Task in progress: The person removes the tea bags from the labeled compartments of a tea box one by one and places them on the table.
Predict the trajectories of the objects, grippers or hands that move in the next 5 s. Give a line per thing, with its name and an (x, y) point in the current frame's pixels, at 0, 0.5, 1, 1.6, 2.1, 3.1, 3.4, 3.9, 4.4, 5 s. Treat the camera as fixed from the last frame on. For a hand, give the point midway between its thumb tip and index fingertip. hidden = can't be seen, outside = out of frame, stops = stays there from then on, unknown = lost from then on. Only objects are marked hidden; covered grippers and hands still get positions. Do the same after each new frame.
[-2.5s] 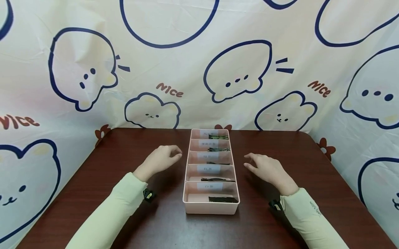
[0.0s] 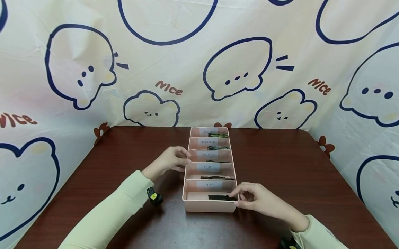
white and dark green tea bag: (221, 198) (221, 198) (221, 199) (225, 186) (247, 127) (240, 142) (240, 145) stops
right hand: (229, 200) (229, 203) (230, 204) (236, 181) (255, 117) (242, 134) (241, 139) (240, 140) stops

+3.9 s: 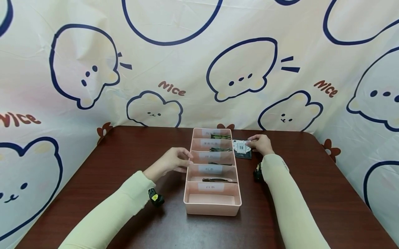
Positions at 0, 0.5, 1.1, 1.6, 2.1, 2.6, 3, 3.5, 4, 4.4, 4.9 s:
right hand: (243, 142) (243, 143) (242, 144) (243, 139) (246, 123) (239, 153) (231, 176) (228, 183) (228, 184) (230, 183) (233, 179)

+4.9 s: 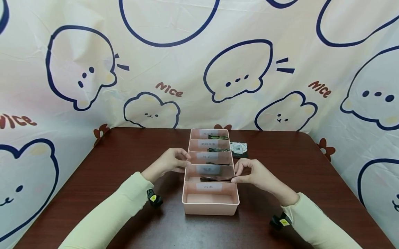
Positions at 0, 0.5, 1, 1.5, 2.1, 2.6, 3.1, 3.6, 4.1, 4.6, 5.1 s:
red and black tea bag: (217, 178) (234, 158) (253, 121) (259, 124) (261, 144) (260, 149) stops
right hand: (231, 179) (243, 148) (261, 111) (263, 114) (263, 136) (261, 141) (258, 144) (258, 145) (257, 146) (258, 143) (261, 122)

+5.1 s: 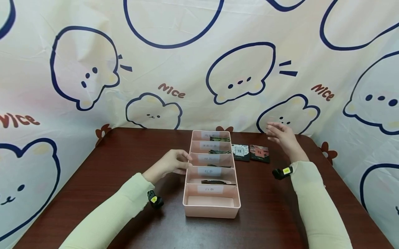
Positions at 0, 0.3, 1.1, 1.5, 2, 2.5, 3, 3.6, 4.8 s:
red and black tea bag: hidden hidden hidden hidden (219, 182) (218, 182) (218, 182) (219, 180) (278, 117)
right hand: (263, 124) (260, 123) (235, 162) (231, 179) (227, 184) (226, 185) (227, 185) (229, 180) (283, 104)

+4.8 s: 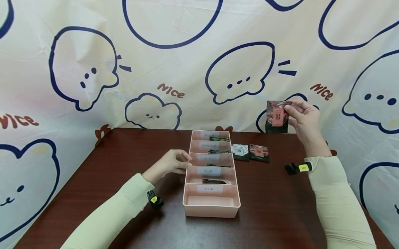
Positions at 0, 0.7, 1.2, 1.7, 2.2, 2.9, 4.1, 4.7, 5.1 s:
red and black tea bag: (277, 117) (283, 133) (282, 148) (281, 153) (280, 155) stops
right hand: (282, 104) (286, 125) (284, 140) (283, 145) (282, 146) (281, 149) (283, 140) (266, 122) (244, 135)

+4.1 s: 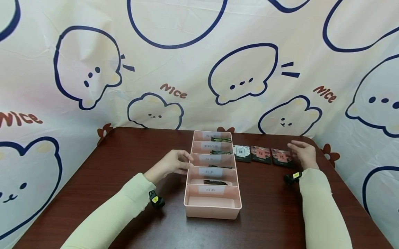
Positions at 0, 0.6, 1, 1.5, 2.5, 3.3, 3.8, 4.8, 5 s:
right hand: (286, 142) (268, 124) (246, 136) (224, 162) (215, 184) (216, 187) (217, 184) (218, 186) (218, 182)

